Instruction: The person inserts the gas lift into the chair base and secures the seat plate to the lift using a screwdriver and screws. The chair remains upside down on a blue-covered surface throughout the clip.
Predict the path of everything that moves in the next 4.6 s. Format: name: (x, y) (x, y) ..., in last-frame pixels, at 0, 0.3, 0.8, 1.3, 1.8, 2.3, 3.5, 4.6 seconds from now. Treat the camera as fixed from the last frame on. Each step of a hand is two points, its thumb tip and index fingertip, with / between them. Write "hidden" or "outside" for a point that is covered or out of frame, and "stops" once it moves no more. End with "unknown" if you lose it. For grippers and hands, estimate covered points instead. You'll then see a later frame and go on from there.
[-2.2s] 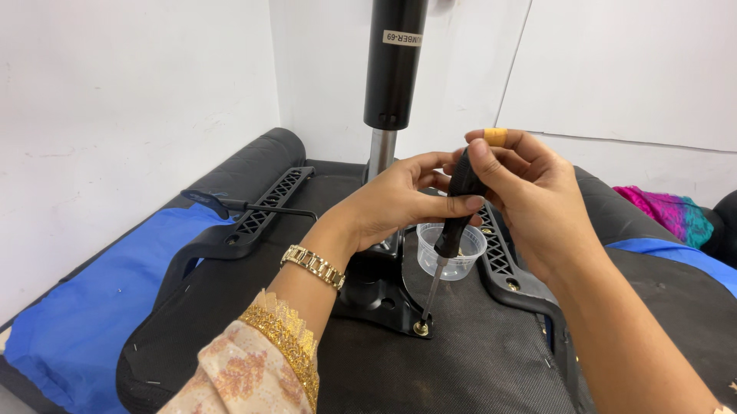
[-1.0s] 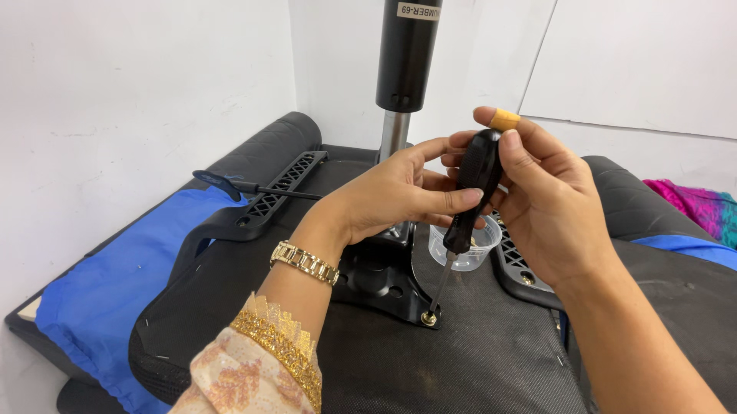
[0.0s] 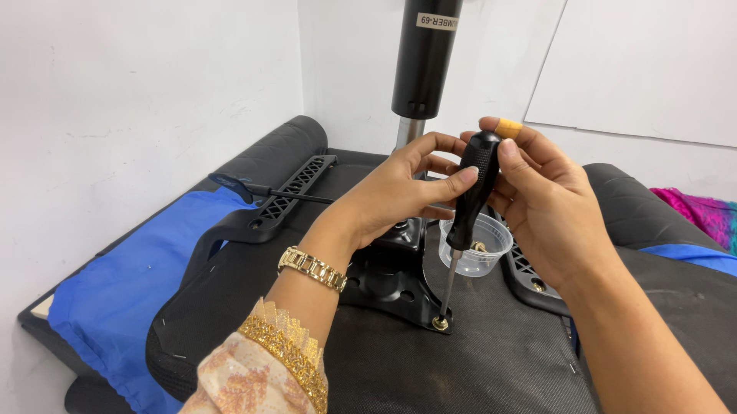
left hand: (477, 174)/(472, 156) (483, 195)/(479, 158) (496, 186)/(483, 148) (508, 201)/(472, 99) (504, 202)/(491, 150) (504, 215)/(502, 150) (498, 211)/(488, 129) (499, 213)/(495, 144)
right hand: (507, 143)/(484, 125) (486, 154)/(490, 124) (503, 144)/(490, 123) (504, 146)/(494, 128) (500, 155)/(495, 131) (498, 162)/(499, 134) (487, 166)/(507, 133) (492, 159)/(494, 137)

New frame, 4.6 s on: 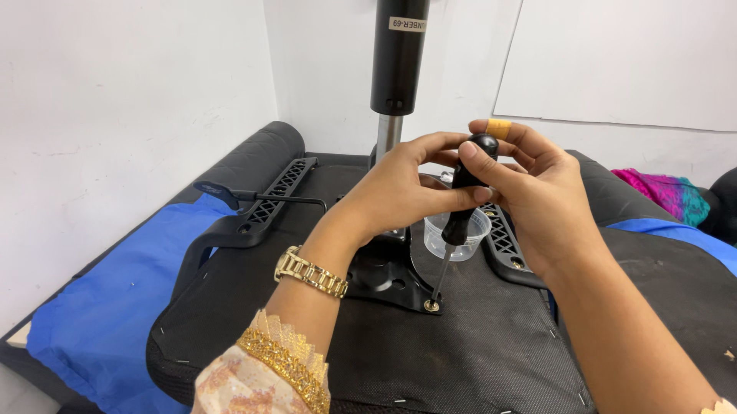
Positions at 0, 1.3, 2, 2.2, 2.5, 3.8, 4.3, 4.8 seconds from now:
left hand: (483, 198)/(474, 135) (489, 192)/(450, 106) (488, 207)/(464, 131) (485, 204)/(473, 133) (483, 221)/(465, 165) (451, 238)/(460, 232) (450, 262)/(454, 267) (450, 261)/(456, 259)
right hand: (472, 148)/(473, 128) (493, 138)/(475, 122) (478, 148)/(483, 126) (485, 147)/(480, 125) (485, 154)/(478, 129) (493, 154)/(488, 134) (470, 159)/(487, 135) (491, 149)/(475, 135)

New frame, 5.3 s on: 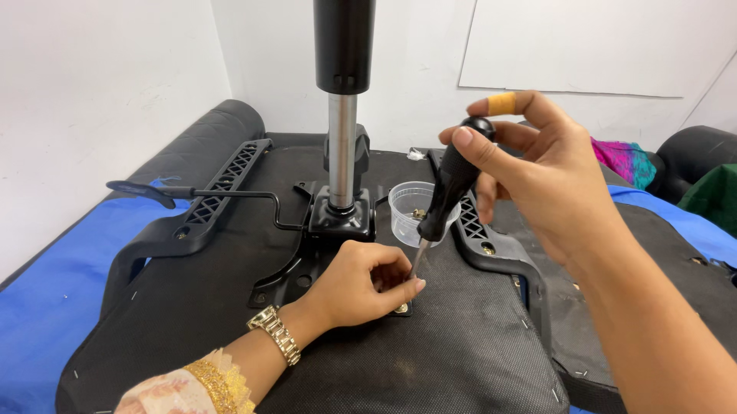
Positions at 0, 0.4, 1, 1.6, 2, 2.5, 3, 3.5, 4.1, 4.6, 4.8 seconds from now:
black-handled screwdriver: (439, 212) (424, 210) (418, 211) (425, 212) (427, 212) (427, 213) (421, 216) (444, 217) (422, 215) (424, 214) (431, 209)
left hand: (420, 287)/(404, 285) (418, 293)/(401, 289) (411, 294)/(405, 291) (410, 289)/(411, 289) (408, 289)/(411, 289) (410, 295)/(410, 290) (422, 282)/(423, 280) (424, 282)/(424, 277) (397, 228)/(399, 228) (399, 241)/(397, 240) (398, 240)/(397, 239)
right hand: (461, 134)/(467, 114) (440, 142)/(444, 111) (438, 138)/(420, 114) (447, 136)/(436, 113) (450, 146)/(442, 112) (451, 149)/(438, 115) (447, 152)/(435, 120) (458, 143)/(488, 121) (458, 129)/(430, 108) (431, 137)/(459, 114) (445, 131)/(457, 100)

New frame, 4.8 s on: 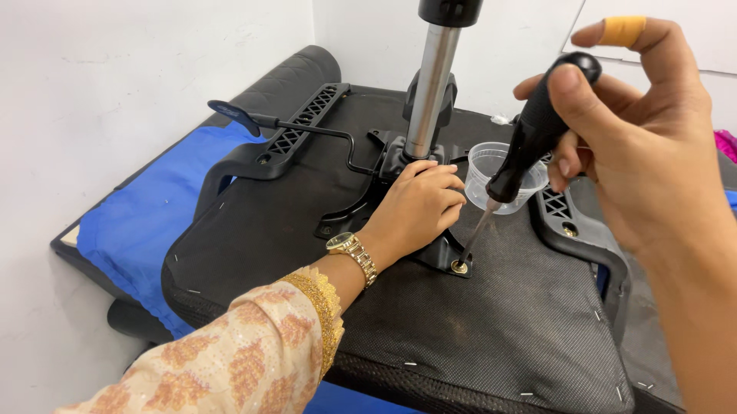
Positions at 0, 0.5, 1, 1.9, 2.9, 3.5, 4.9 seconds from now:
black-handled screwdriver: (514, 167) (504, 176) (542, 183) (557, 214) (491, 230) stops
left hand: (458, 206)/(457, 206) (455, 210)/(455, 209) (462, 225)/(469, 215) (491, 172)/(492, 169) (495, 209)/(504, 190) (492, 193)/(491, 191) (512, 148)/(516, 157)
right hand: (552, 78)/(572, 44) (528, 107)/(551, 61) (608, 122)/(637, 79) (582, 208)/(642, 202) (507, 235)/(522, 197) (530, 200)/(541, 170) (518, 163)/(515, 147)

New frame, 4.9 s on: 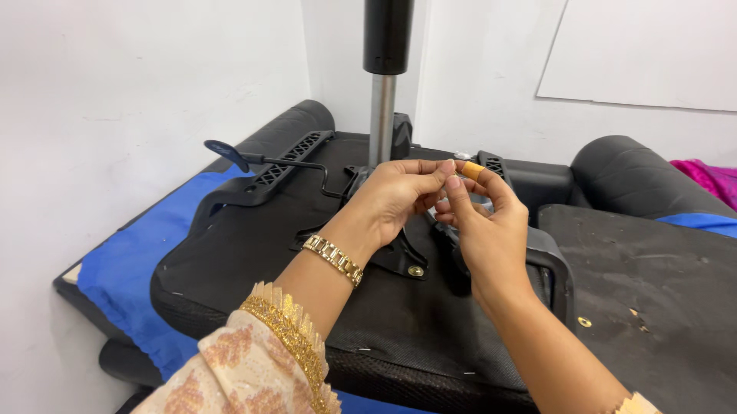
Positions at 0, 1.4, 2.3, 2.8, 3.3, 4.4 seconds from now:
brass screw: (450, 173) (315, 231) (304, 230) (298, 229) hidden hidden
left hand: (450, 167)/(457, 175) (316, 220)/(320, 215) (300, 220)/(316, 216) (294, 228)/(310, 226) (292, 226)/(309, 225) (297, 236)/(309, 229)
right hand: (451, 177)/(453, 166) (316, 224)/(322, 233) (291, 235)/(319, 242) (296, 245)/(303, 235) (299, 239)/(300, 233) (292, 235)/(311, 237)

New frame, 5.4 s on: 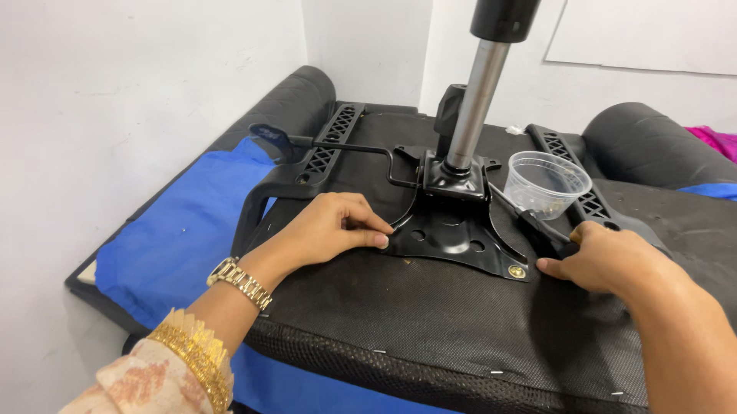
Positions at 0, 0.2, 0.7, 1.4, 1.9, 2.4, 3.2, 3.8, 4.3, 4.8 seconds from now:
black-handled screwdriver: (546, 230) (545, 227) (571, 123) (397, 129) (376, 127) (339, 128) (361, 136) (416, 148) (516, 239) (394, 230)
brass screw: hidden (387, 238) (387, 235) (391, 227) (378, 234) (366, 237) (379, 238) (392, 237) (380, 246) (383, 246)
right hand: (543, 268)/(580, 240) (548, 255)/(572, 240) (573, 80)/(572, 105) (399, 76)/(447, 42) (365, 74)/(415, 26) (342, 67)/(372, 29) (359, 94)/(390, 42) (386, 101)/(443, 44) (536, 145)/(552, 118) (381, 255)/(401, 226)

